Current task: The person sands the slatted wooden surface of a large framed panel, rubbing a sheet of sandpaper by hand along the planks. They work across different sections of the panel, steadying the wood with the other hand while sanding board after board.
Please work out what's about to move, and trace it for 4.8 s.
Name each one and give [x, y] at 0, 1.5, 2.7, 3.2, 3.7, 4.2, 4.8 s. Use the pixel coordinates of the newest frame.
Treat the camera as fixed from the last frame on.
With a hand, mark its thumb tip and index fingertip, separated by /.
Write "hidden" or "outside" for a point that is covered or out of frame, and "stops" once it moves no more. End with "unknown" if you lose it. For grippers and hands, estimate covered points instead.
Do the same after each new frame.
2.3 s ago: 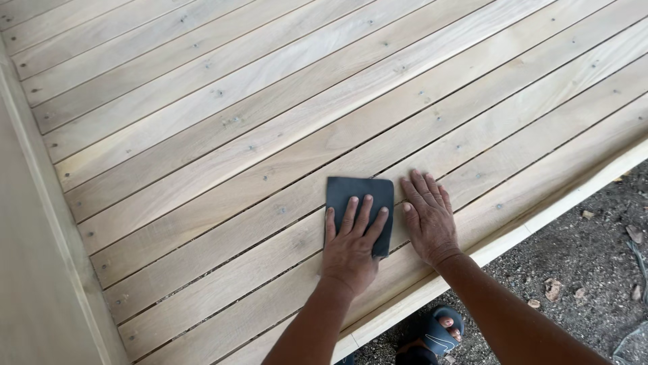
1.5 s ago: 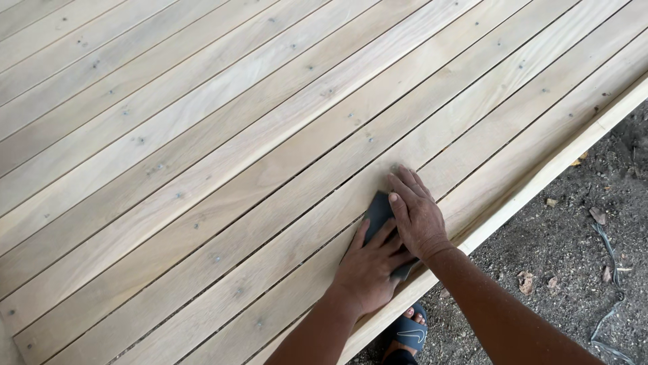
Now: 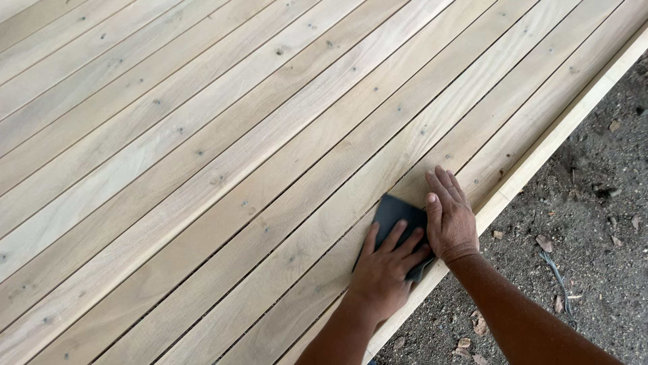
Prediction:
dark gray sandpaper sheet: [396, 238] [447, 170] [512, 107] [517, 118] [540, 94] [568, 37] [531, 17]
left hand: [416, 280]/[427, 247] [455, 203]/[468, 196] [528, 141]/[540, 110] [539, 149]/[548, 118] [557, 123]/[567, 93] [587, 65]/[597, 37] [544, 43]/[552, 6]
right hand: [431, 193]/[432, 170] [462, 136]/[478, 116] [558, 76]/[563, 60] [561, 71]/[567, 59] [581, 42]/[581, 31] [617, 5]/[611, 4] [620, 4]/[607, 9]

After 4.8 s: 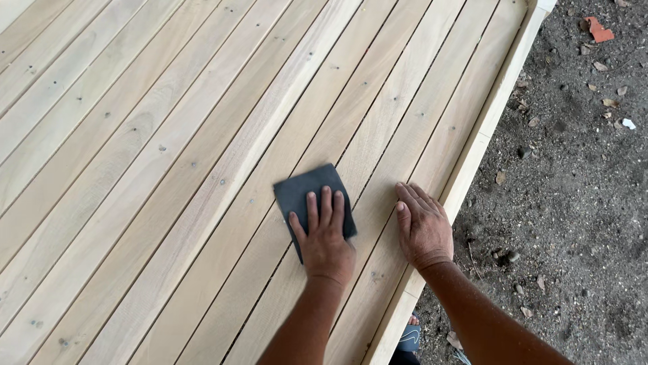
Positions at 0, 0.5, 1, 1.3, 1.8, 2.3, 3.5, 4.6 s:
dark gray sandpaper sheet: [316, 212] [385, 175] [410, 181] [405, 199] [430, 133] [430, 139] [485, 42] outside
left hand: [340, 239]/[336, 195] [420, 206]/[412, 167] [431, 212]/[438, 180] [427, 227]/[433, 196] [455, 159]/[464, 125] [440, 171]/[456, 143] [512, 61]/[510, 37] outside
right hand: [400, 202]/[400, 184] [401, 196]/[414, 162] [442, 127]/[445, 105] [449, 117]/[451, 92] [453, 111]/[455, 88] [482, 61]/[493, 38] [550, 15]/[543, 5] outside

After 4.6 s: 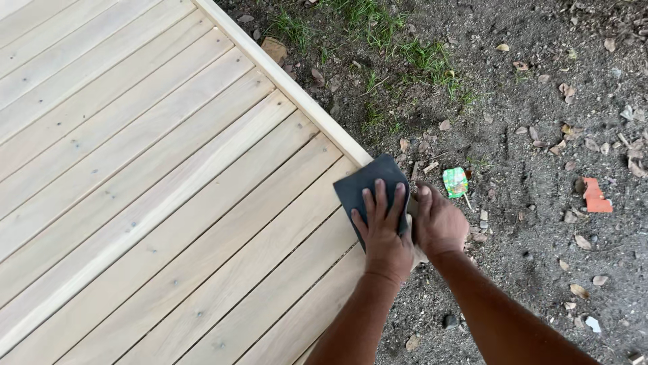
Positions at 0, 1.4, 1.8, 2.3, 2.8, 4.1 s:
dark gray sandpaper sheet: [374, 199] [318, 141] [337, 162] [353, 182] [336, 166] [320, 146]
left hand: [401, 216]/[391, 184] [353, 149]/[333, 119] [380, 170]/[355, 137] [388, 179]/[364, 148] [372, 171]/[356, 135] [271, 129]/[256, 112]
right hand: [424, 185]/[418, 181] [398, 177]/[387, 192] [410, 161]/[389, 177] [342, 123]/[323, 121] [306, 92]/[294, 81] [324, 152]/[309, 138]

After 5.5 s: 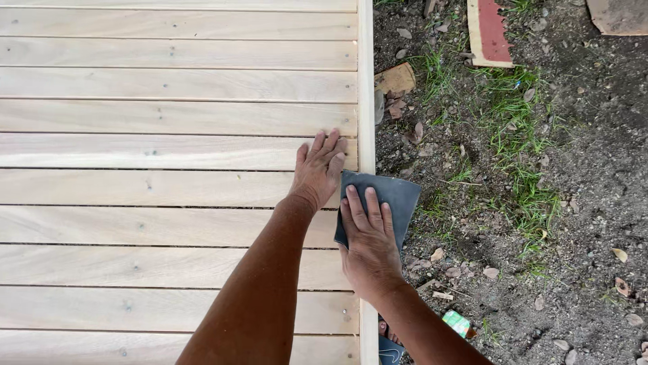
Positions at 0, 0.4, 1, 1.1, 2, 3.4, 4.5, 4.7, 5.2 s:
dark gray sandpaper sheet: [376, 212] [381, 289] [366, 302] [368, 239] [367, 189] [361, 203] [361, 242] [357, 181] [364, 257]
left hand: [341, 156]/[344, 138] [341, 154]/[343, 138] [329, 143]/[335, 135] [330, 145]/[336, 138] [312, 146]/[303, 122] [306, 156]/[302, 124] [297, 156]/[294, 122] stops
right hand: [344, 247]/[350, 203] [342, 319]/[345, 272] [341, 334]/[325, 299] [350, 277]/[337, 242] [335, 223]/[338, 186] [333, 234]/[327, 193] [332, 282]/[333, 247] [339, 231]/[337, 204] [360, 297]/[332, 262]

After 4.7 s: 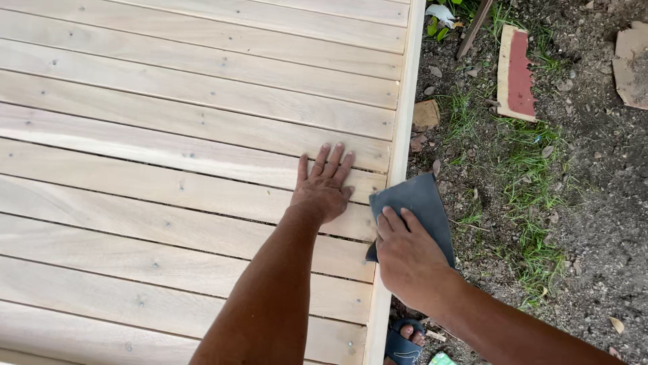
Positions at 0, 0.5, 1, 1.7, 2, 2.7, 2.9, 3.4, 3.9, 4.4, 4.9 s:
dark gray sandpaper sheet: [411, 223] [404, 298] [387, 246] [394, 140] [396, 133] [384, 176] [392, 137] [390, 149] [392, 120] [404, 64] [412, 14]
left hand: [351, 186]/[352, 153] [351, 189]/[349, 156] [343, 178]/[348, 148] [345, 131]/[328, 102] [344, 131]/[329, 103] [342, 131]/[326, 103] [343, 131]/[327, 102] [342, 131]/[325, 104] [342, 131]/[329, 98] [352, 79]/[341, 51] [357, 49]/[346, 22]
right hand: [388, 269]/[386, 241] [395, 337]/[370, 296] [363, 280]/[354, 239] [364, 162]/[364, 140] [364, 156]/[364, 132] [363, 194]/[358, 174] [370, 159]/[364, 141] [363, 175]/[361, 149] [365, 145]/[367, 116] [374, 92]/[375, 64] [384, 46]/[384, 16]

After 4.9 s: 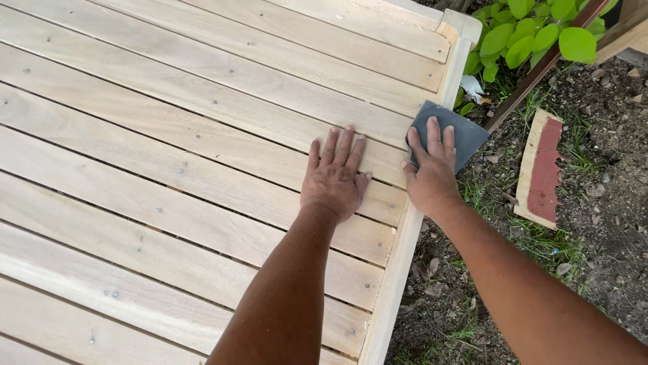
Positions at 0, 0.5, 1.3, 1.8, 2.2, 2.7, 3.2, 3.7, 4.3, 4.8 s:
dark gray sandpaper sheet: [446, 140] [429, 180] [456, 85] [447, 116] [440, 137] [459, 61] [457, 45] [465, 35] [462, 26] [448, 22]
left hand: [369, 175]/[361, 136] [368, 169]/[362, 131] [380, 139]/[380, 107] [389, 102]/[385, 74] [397, 82]/[384, 52] [396, 83]/[380, 52] [394, 81]/[375, 47] [392, 81]/[373, 50] [395, 68]/[379, 27] [389, 82]/[371, 51]
right hand: [404, 166]/[410, 132] [390, 204]/[398, 168] [415, 107]/[423, 76] [409, 137]/[416, 108] [402, 163]/[410, 132] [420, 90]/[429, 55] [424, 72]/[423, 42] [431, 49]/[438, 23] [432, 30]/[433, 12] [422, 33]/[417, 9]

